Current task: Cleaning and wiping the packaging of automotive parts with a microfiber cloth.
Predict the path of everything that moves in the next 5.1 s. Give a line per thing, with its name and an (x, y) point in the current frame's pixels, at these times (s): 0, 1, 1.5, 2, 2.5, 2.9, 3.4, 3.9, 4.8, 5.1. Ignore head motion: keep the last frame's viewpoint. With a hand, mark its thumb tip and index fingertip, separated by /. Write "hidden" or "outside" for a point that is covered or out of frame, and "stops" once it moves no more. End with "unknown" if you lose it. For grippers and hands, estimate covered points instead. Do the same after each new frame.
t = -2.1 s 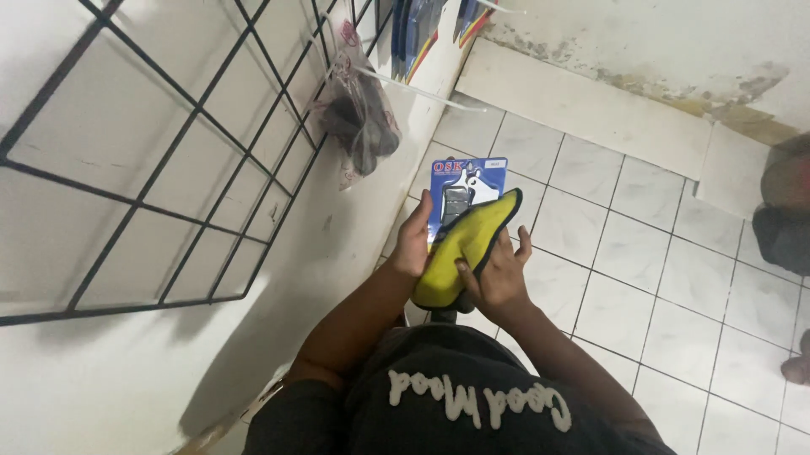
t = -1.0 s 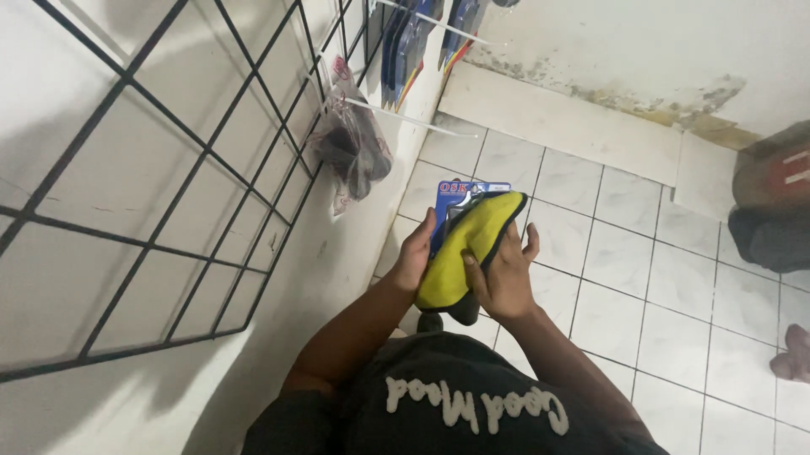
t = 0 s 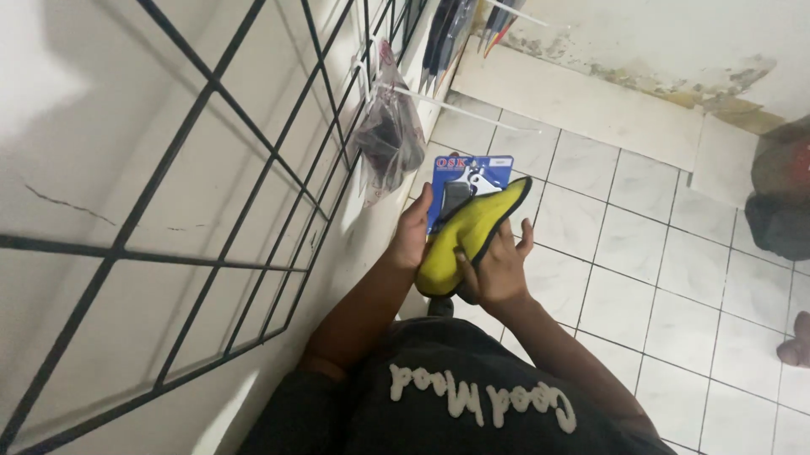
blue brake pad package: (466, 202) (464, 196) (472, 198) (470, 195) (480, 199) (472, 203) (478, 216) (487, 216) (478, 242) (474, 244)
yellow and gray microfiber cloth: (470, 238) (464, 244) (474, 239) (473, 239) (491, 233) (484, 243) (512, 235) (532, 247) (505, 235) (502, 236)
left hand: (426, 183)/(459, 185) (421, 184)/(454, 182) (427, 186)/(459, 191) (432, 190)/(461, 192) (447, 197)/(479, 192) (430, 195)/(461, 190) (450, 219)/(482, 215) (450, 196)/(492, 188) (493, 249)/(502, 198) (471, 223)/(487, 182)
right hand: (454, 254)/(464, 232) (456, 259)/(462, 240) (461, 259)/(464, 239) (468, 259)/(463, 247) (476, 242)/(499, 206) (481, 244)/(499, 212) (517, 199)/(537, 184) (556, 218)/(556, 210) (504, 241)/(506, 236) (504, 238)/(503, 229)

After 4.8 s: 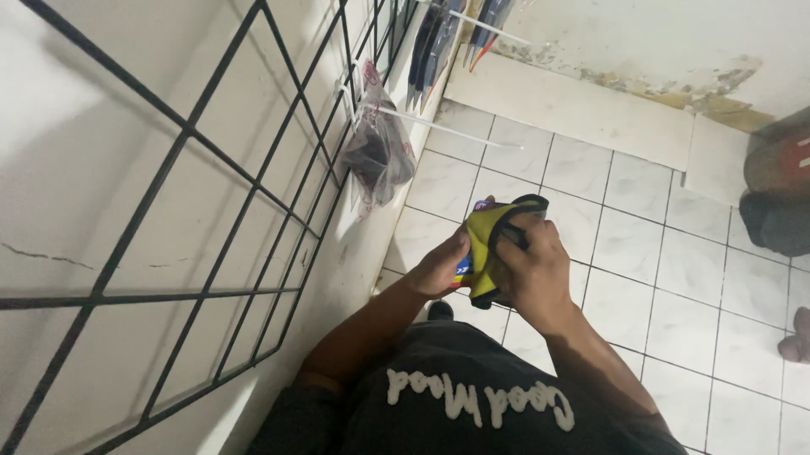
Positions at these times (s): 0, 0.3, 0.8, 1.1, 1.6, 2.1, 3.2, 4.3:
blue brake pad package: (468, 254) (465, 255) (466, 240) (466, 233) (450, 212) stops
yellow and gray microfiber cloth: (495, 245) (492, 247) (492, 247) (484, 242) (468, 236) (476, 238) (466, 249) (577, 242)
left hand: (483, 260)/(489, 209) (461, 235)/(476, 193) (454, 231)/(474, 193) (467, 246)/(472, 186) (423, 207)/(457, 184) (418, 210)/(464, 197) (421, 206)/(452, 200) (412, 200)/(448, 195)
right hand: (494, 252)/(496, 246) (494, 248)/(492, 239) (498, 234)/(498, 228) (482, 248)/(479, 246) (454, 265)/(459, 262) (448, 250)/(465, 229) (471, 279)/(463, 266) (622, 244)/(635, 225)

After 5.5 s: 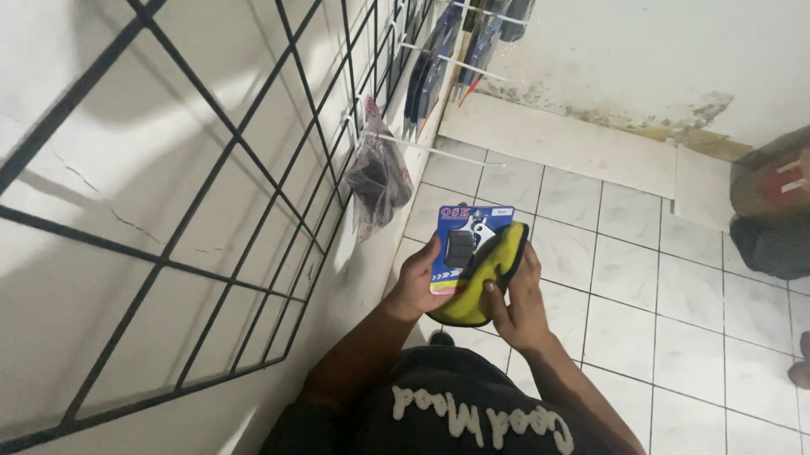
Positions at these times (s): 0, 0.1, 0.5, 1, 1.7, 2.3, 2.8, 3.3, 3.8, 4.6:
blue brake pad package: (468, 249) (473, 253) (469, 253) (472, 257) (469, 245) (484, 231) (479, 222) (463, 237) (461, 235) (458, 242)
yellow and gray microfiber cloth: (487, 278) (492, 279) (496, 264) (496, 256) (505, 280) (468, 274) (460, 264) (463, 269) (461, 278) (456, 289)
left hand: (436, 235)/(470, 218) (443, 239)/(474, 219) (443, 240)/(469, 213) (449, 251)/(473, 229) (437, 228)/(471, 211) (432, 237)/(475, 241) (414, 222)/(473, 224) (397, 234)/(438, 216) (416, 222)/(447, 217) (422, 242)/(441, 223)
right hand: (488, 286)/(493, 259) (491, 282)/(497, 246) (499, 276)/(494, 249) (493, 257)/(519, 208) (521, 271)/(526, 255) (451, 273)/(460, 248) (438, 268)/(447, 239) (432, 307)/(430, 282) (453, 305)/(444, 284) (443, 325)/(458, 277)

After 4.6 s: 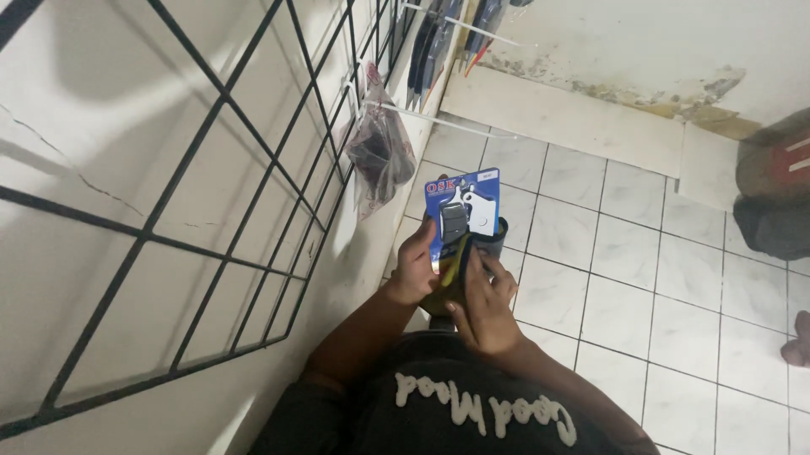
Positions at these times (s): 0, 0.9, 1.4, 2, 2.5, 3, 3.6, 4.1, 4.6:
blue brake pad package: (463, 219) (461, 218) (470, 220) (474, 223) (475, 224) (480, 209) (473, 213) stops
yellow and gray microfiber cloth: (461, 267) (458, 269) (463, 267) (469, 268) (467, 267) (474, 248) (469, 247) (475, 254) (475, 249)
left hand: (426, 219)/(446, 199) (434, 219)/(450, 211) (435, 222)/(465, 215) (442, 230)/(468, 222) (448, 228)/(472, 215) (445, 226)/(480, 223) (405, 203)/(455, 193) (408, 211)/(456, 195) (415, 204)/(455, 191)
right hand: (446, 303)/(463, 255) (446, 298)/(464, 253) (453, 282)/(467, 244) (463, 265)/(479, 228) (456, 257)/(484, 221) (457, 257)/(469, 220) (437, 282)/(430, 261) (461, 284)/(443, 269) (469, 284)/(449, 270)

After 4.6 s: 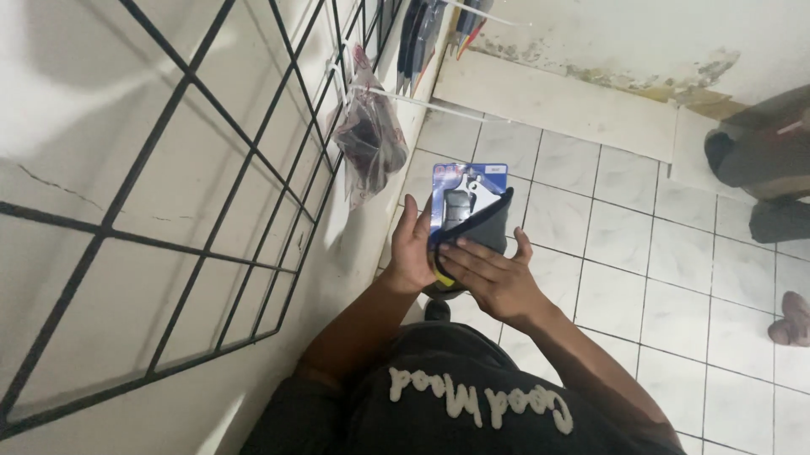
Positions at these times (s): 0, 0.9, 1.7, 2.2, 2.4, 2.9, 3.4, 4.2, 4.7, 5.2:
blue brake pad package: (466, 207) (474, 225) (471, 232) (469, 226) (471, 233) (472, 241) (485, 245) (485, 256) (486, 260) (494, 250)
yellow and gray microfiber cloth: (468, 240) (490, 275) (506, 223) (497, 208) (501, 207) (503, 252) (539, 238) (516, 257) (519, 260) (533, 253)
left hand: (407, 194)/(447, 181) (438, 219)/(462, 197) (444, 228)/(471, 199) (437, 217)/(472, 191) (447, 227)/(475, 199) (453, 232)/(482, 206) (457, 234)/(482, 221) (487, 269)/(497, 223) (495, 274)/(499, 219) (495, 265)/(499, 198)
right hand: (462, 277)/(441, 262) (509, 252)/(507, 231) (514, 249)/(495, 220) (492, 247)/(484, 208) (498, 235)/(493, 191) (509, 216)/(499, 192) (580, 184)/(564, 179) (529, 200)/(521, 188) (502, 204)/(501, 197) (554, 192)/(557, 180)

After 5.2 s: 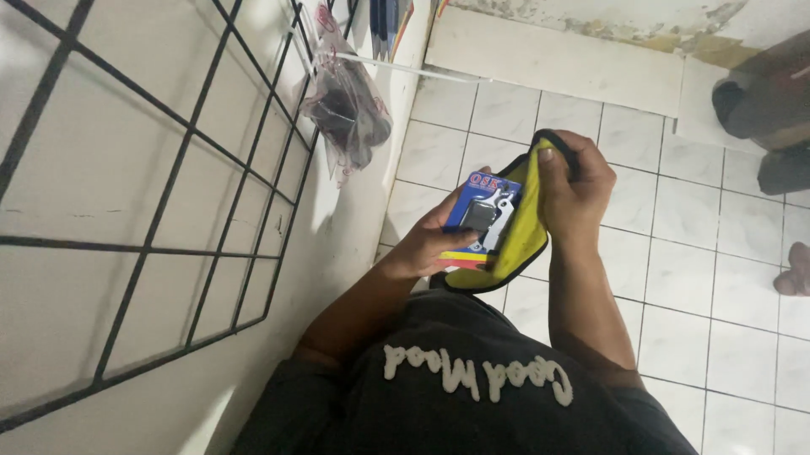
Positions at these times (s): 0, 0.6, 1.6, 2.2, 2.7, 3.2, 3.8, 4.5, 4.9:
blue brake pad package: (480, 221) (486, 191) (473, 194) (479, 206) (476, 201) (472, 198) (466, 194) (465, 191) (466, 179)
yellow and gray microfiber cloth: (523, 221) (516, 221) (506, 216) (511, 230) (504, 225) (501, 221) (500, 211) (523, 212) (480, 207)
left hand: (481, 237)/(484, 165) (473, 215)/(472, 165) (467, 206)/(458, 160) (475, 221)/(468, 167) (471, 216)/(462, 165) (469, 214)/(459, 163) (461, 213)/(443, 159) (449, 208)/(426, 155) (451, 212)/(429, 162)
right hand: (543, 155)/(545, 142) (529, 160)/(536, 149) (526, 154)/(520, 154) (517, 189)/(532, 173) (506, 179)/(543, 129) (507, 168)/(538, 163) (520, 199)/(519, 166) (579, 202)/(574, 195) (471, 228)/(476, 220)

